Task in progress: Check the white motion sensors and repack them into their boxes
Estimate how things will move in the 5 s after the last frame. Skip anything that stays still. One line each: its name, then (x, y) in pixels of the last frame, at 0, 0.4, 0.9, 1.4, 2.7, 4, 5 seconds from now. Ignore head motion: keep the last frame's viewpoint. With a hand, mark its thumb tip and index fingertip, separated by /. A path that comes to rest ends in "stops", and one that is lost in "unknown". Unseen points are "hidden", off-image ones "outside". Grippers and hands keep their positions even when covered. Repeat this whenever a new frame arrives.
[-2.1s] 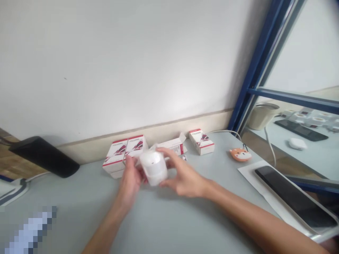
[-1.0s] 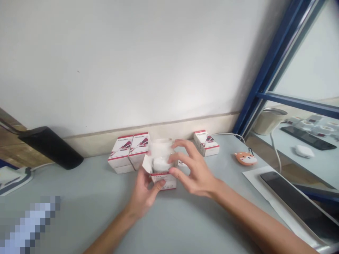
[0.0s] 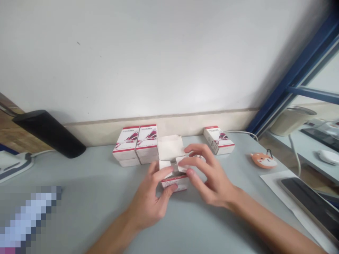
red and white sensor box: (174, 174) (172, 173) (172, 167) (173, 171) (173, 168) (167, 168) (175, 177)
small white mounting bracket: (200, 159) (200, 159) (196, 160) (177, 170) (173, 171) (168, 165) hidden
left hand: (170, 185)/(175, 168) (171, 188)/(175, 171) (167, 180)/(153, 171) (171, 181)/(172, 179) (166, 181)/(161, 172) (168, 179)/(147, 164) (171, 185)/(158, 163)
right hand: (191, 169)/(182, 164) (187, 182)/(178, 169) (192, 161)/(191, 159) (187, 176)/(181, 176) (202, 155)/(200, 157) (195, 170)/(184, 155) (188, 174)/(186, 165)

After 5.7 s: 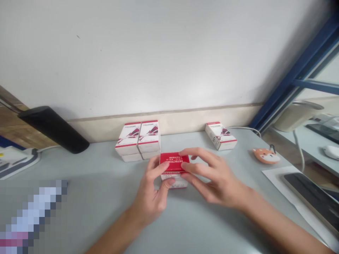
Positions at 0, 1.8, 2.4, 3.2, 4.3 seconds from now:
red and white sensor box: (174, 169) (119, 134) (124, 131) stops
red and white sensor box: (221, 136) (221, 136) (192, 144) (185, 178) (170, 182)
right hand: (186, 176)/(181, 171) (147, 140)/(141, 120) (198, 144)/(195, 134) (197, 146)/(189, 156) (195, 172)/(182, 167)

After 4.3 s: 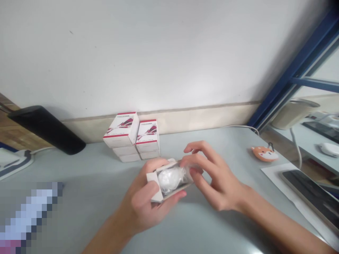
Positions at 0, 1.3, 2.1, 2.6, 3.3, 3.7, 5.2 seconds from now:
red and white sensor box: (169, 182) (187, 169) (195, 159) stops
white motion sensor with antenna: (171, 179) (205, 135) (166, 165) (176, 175) (179, 179) (182, 187) (187, 192)
clear plastic bag: (173, 177) (214, 135) (201, 140) stops
left hand: (175, 189)/(163, 195) (168, 163)/(165, 154) (153, 155)/(173, 152) (166, 163)/(180, 156) (169, 170)/(188, 167) (174, 175)/(192, 172) (178, 179)/(194, 182)
right hand: (194, 172)/(182, 166) (221, 125)/(220, 129) (212, 130)/(208, 133) (198, 142)/(190, 148) (192, 150)/(187, 160) (214, 127)/(208, 134) (235, 124)/(244, 132)

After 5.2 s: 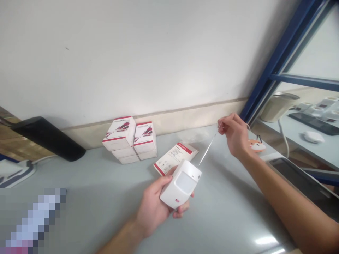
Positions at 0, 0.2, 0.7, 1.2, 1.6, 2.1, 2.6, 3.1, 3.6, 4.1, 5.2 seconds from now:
white motion sensor with antenna: (181, 185) (175, 179) (169, 177) (161, 166) (162, 168) (164, 172) (164, 173) (168, 171) (166, 169) (174, 165) (182, 164)
clear plastic bag: (198, 137) (198, 137) (198, 137) (194, 138) (187, 139) (186, 136) (183, 142) (179, 138) (173, 140) (179, 140) (184, 158)
left hand: (173, 174)/(188, 175) (167, 169)/(182, 172) (163, 168)/(179, 172) (154, 161)/(169, 160) (154, 162)/(173, 163) (157, 164)/(176, 167) (156, 165)/(175, 167) (158, 164)/(166, 149) (158, 163)/(166, 151) (164, 167)/(164, 155) (181, 176)/(173, 158)
right hand: (221, 121)/(229, 127) (201, 135)/(206, 140) (185, 152)/(188, 159) (200, 140)/(195, 134) (200, 132)/(197, 132) (200, 134)/(195, 132) (198, 138)/(193, 137) (196, 143)/(190, 143) (193, 145)/(197, 136) (181, 158)/(179, 159) (189, 179)/(186, 172)

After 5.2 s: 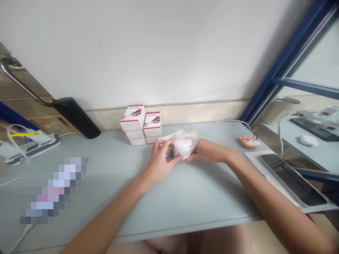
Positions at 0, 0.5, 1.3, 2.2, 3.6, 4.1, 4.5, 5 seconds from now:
white motion sensor with antenna: (183, 147) (184, 149) (182, 150) (182, 150) (170, 139) (178, 143) (171, 144) (171, 149)
clear plastic bag: (185, 143) (185, 146) (183, 147) (183, 147) (170, 137) (180, 143) (172, 143) (171, 149)
left hand: (181, 157)/(176, 141) (181, 162)/(178, 147) (185, 158)/(180, 144) (187, 158)/(182, 146) (163, 135)/(164, 127) (175, 152)/(176, 139) (170, 145)/(167, 141) (160, 134)/(174, 134)
right hand: (187, 160)/(185, 155) (186, 163)/(177, 153) (185, 167)/(177, 157) (186, 168)/(179, 157) (184, 136)/(189, 140) (190, 134)/(194, 136) (185, 131)/(190, 139) (186, 136)/(190, 144)

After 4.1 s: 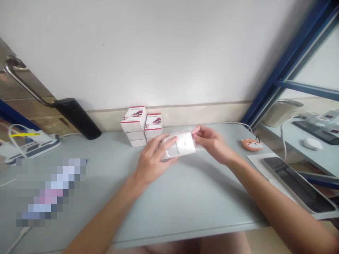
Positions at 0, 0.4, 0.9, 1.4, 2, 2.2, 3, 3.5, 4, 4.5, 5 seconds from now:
red and white sensor box: (171, 146) (171, 146) (171, 146) (171, 146) (171, 146) (171, 146) (171, 146) (171, 146) (171, 146) (171, 146) (182, 141)
white motion sensor with antenna: (180, 145) (172, 146) (172, 151) (179, 138) (178, 136) (183, 138) (178, 136) (177, 142) (167, 160) (190, 124) (195, 134)
clear plastic bag: (181, 145) (173, 145) (172, 151) (179, 138) (178, 136) (182, 138) (177, 136) (177, 141) (167, 157) (192, 122) (195, 133)
left hand: (176, 154)/(177, 141) (172, 147)/(168, 143) (161, 135)/(175, 136) (169, 141)/(177, 146) (161, 144)/(169, 133) (176, 148)/(175, 137) (163, 145)/(171, 133) (160, 134)/(161, 152) (163, 135)/(162, 146) (165, 136)/(166, 131) (190, 147)/(188, 133)
right hand: (192, 136)/(196, 138) (187, 133)/(192, 141) (187, 138)/(192, 146) (196, 127)/(197, 135) (196, 129)/(197, 134) (200, 127)/(201, 132) (195, 128)/(198, 135) (193, 134)/(196, 138) (173, 179)/(162, 153) (186, 143)/(186, 122) (192, 141)/(194, 126)

